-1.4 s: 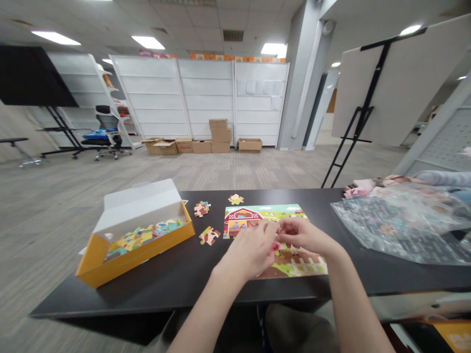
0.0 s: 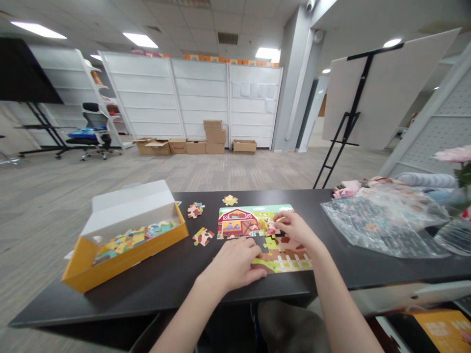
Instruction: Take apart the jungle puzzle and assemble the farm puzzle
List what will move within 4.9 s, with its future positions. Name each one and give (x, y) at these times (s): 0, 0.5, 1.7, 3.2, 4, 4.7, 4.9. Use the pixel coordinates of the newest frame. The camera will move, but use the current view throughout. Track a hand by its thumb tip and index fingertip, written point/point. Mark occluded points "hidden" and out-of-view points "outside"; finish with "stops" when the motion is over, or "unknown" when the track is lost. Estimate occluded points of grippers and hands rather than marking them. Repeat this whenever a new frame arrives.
left hand: (266, 275)/(260, 261) (266, 273)/(260, 260) (266, 271)/(272, 260) stops
right hand: (275, 224)/(274, 222) (276, 225)/(274, 224) (270, 230)/(273, 228) (269, 229)/(271, 225) (266, 230)/(263, 227) (272, 228)/(269, 227) (272, 229)/(267, 229)

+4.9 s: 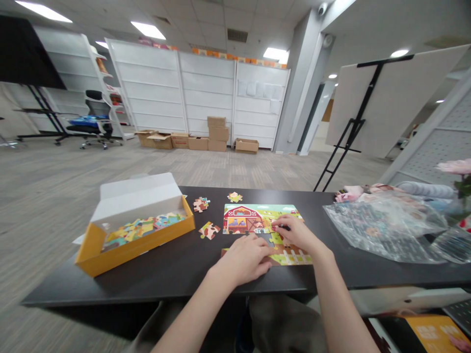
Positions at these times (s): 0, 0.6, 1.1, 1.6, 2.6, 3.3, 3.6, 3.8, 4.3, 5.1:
brown-spotted cow puzzle piece with green edge: (209, 230) (209, 230) (209, 230) (209, 230) (211, 229) (242, 218) (260, 217) (261, 217) (259, 222) (272, 217)
left hand: (270, 264)/(276, 257) (267, 263)/(275, 255) (272, 268)/(272, 257) (276, 266)/(274, 241) (209, 236)/(205, 228) (245, 217)/(239, 213) (260, 222)/(251, 220) (263, 226)/(254, 212) (259, 228)/(255, 217) (270, 221)/(264, 224)
right hand: (275, 228)/(271, 227) (277, 231)/(271, 230) (279, 233)/(273, 232) (276, 230)/(272, 228) (272, 227)/(271, 231) (266, 222)/(262, 221) (264, 219)/(262, 216) (265, 214)/(264, 211) (263, 215)/(261, 219) (274, 214)/(273, 212)

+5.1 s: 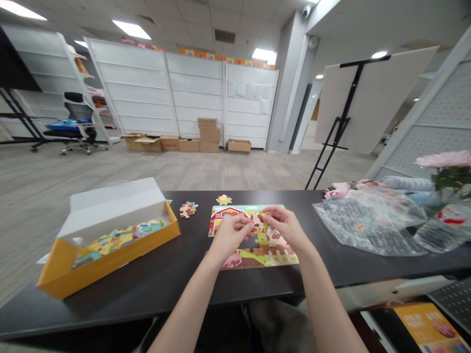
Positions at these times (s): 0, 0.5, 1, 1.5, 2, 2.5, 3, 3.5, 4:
brown-spotted cow puzzle piece with green edge: (260, 220) (258, 223) (292, 219) (289, 226) stops
left hand: (258, 224)/(252, 226) (259, 230)/(251, 226) (251, 250)/(251, 246) (259, 263)/(254, 256) (259, 263)/(254, 255) (259, 262)/(253, 255) (258, 261)/(254, 255) (259, 262)/(253, 255) (262, 267)/(255, 255)
right hand: (262, 217)/(262, 213) (262, 224)/(257, 217) (294, 218)/(293, 215) (293, 226)/(289, 222) (285, 224)/(286, 223) stops

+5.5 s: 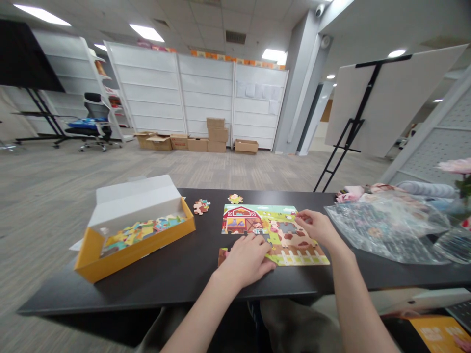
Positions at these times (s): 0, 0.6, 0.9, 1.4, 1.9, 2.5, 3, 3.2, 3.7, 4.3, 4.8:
yellow chicken puzzle piece: (235, 198) (233, 199) (231, 198) (229, 194) (205, 231) (241, 206) (282, 208) (286, 207) (283, 208) stops
green and brown puzzle piece: hidden hidden hidden (229, 200) (207, 246) (206, 243) (208, 231) (228, 234) (264, 239) stops
left hand: (275, 266)/(269, 256) (241, 242)/(240, 236) (234, 239)/(233, 234) (229, 233)/(228, 228) (196, 249)/(191, 243) (205, 252)/(194, 247) (205, 236)/(199, 237) (224, 230)/(219, 229) (259, 235)/(259, 234) (257, 236)/(259, 234) (263, 231)/(261, 229)
right hand: (295, 219)/(294, 221) (233, 202)/(240, 202) (231, 204)/(237, 201) (230, 197)/(233, 193) (208, 230)/(214, 236) (246, 206)/(254, 216) (286, 210)/(286, 218) (288, 209)/(289, 217) (285, 210)/(284, 219) stops

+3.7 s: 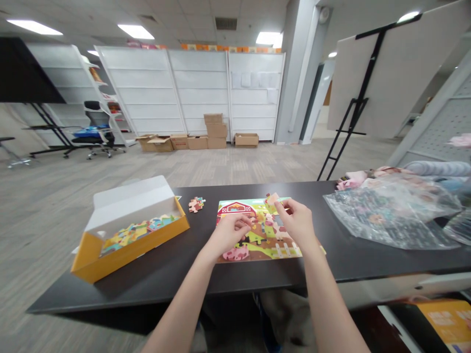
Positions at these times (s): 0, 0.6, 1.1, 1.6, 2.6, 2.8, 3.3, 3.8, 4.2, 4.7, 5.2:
yellow chicken puzzle piece: (272, 201) (273, 203) (271, 203) (270, 203) (262, 205) (263, 204) (261, 205) (262, 205) (257, 207) (244, 221) (220, 237)
green and brown puzzle piece: (255, 233) (255, 235) (255, 233) (221, 235) (236, 236) stops
left hand: (251, 229)/(252, 228) (251, 230)/(254, 228) (254, 226)/(254, 224) (220, 228)/(218, 227) (232, 227)/(234, 227) (232, 230)/(236, 230) (233, 237)/(237, 232) (238, 240)/(242, 239) (238, 237)/(241, 238) (240, 222)/(240, 215) (217, 229)/(219, 230)
right hand: (276, 203)/(277, 211) (277, 204)/(278, 213) (275, 204)/(276, 213) (275, 205)/(276, 213) (267, 205)/(270, 215) (268, 205)/(271, 215) (267, 205)/(270, 216) (267, 206)/(270, 216) (264, 207)/(267, 218) (251, 219)/(255, 232) (251, 222)/(253, 230)

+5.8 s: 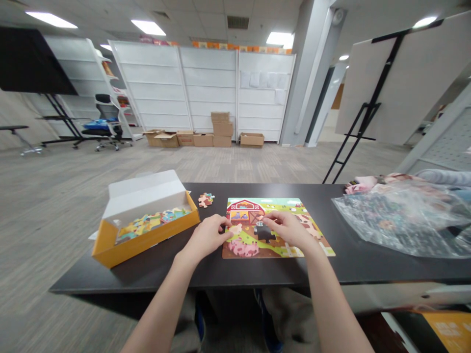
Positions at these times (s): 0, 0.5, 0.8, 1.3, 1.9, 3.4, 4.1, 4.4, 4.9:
pale pink and brown patched puzzle piece: (205, 199) (205, 199) (205, 199) (205, 199) (205, 199) (205, 199) (205, 199) (210, 207) (220, 221)
left hand: (231, 233)/(231, 229) (234, 232)/(234, 227) (235, 236)/(236, 229) (227, 227)/(231, 218) (198, 215)/(197, 209) (188, 217)/(185, 215) (220, 209)/(215, 204) (216, 219)/(216, 217) (217, 223)/(220, 214)
right hand: (263, 219)/(261, 225) (262, 220)/(261, 226) (262, 221)/(261, 226) (262, 221)/(261, 227) (278, 212)/(277, 219) (267, 204)/(264, 211) (272, 205)/(269, 212) (277, 208)/(274, 214) (273, 210)/(271, 216)

